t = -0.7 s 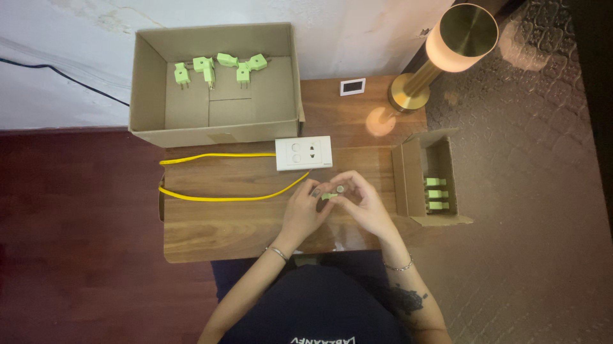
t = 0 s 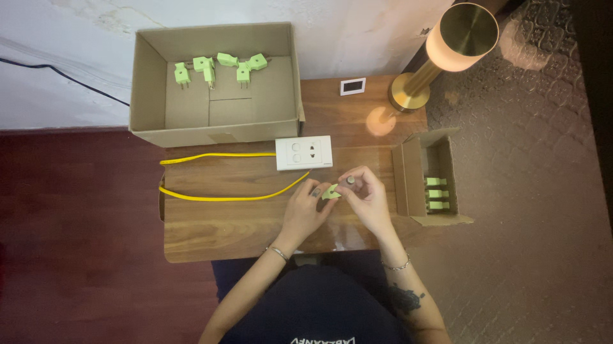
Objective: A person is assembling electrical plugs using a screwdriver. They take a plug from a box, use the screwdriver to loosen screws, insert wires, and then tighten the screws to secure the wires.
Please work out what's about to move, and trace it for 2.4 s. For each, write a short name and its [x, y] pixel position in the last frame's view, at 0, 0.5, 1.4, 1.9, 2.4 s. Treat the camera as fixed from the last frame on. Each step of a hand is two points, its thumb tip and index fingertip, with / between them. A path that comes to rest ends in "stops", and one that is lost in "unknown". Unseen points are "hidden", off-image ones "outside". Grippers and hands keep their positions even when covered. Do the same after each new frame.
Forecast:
right hand: [337, 188]/[345, 179] [336, 186]/[341, 178] [338, 188]/[329, 180] [331, 192]/[335, 184] [334, 190]/[333, 168]

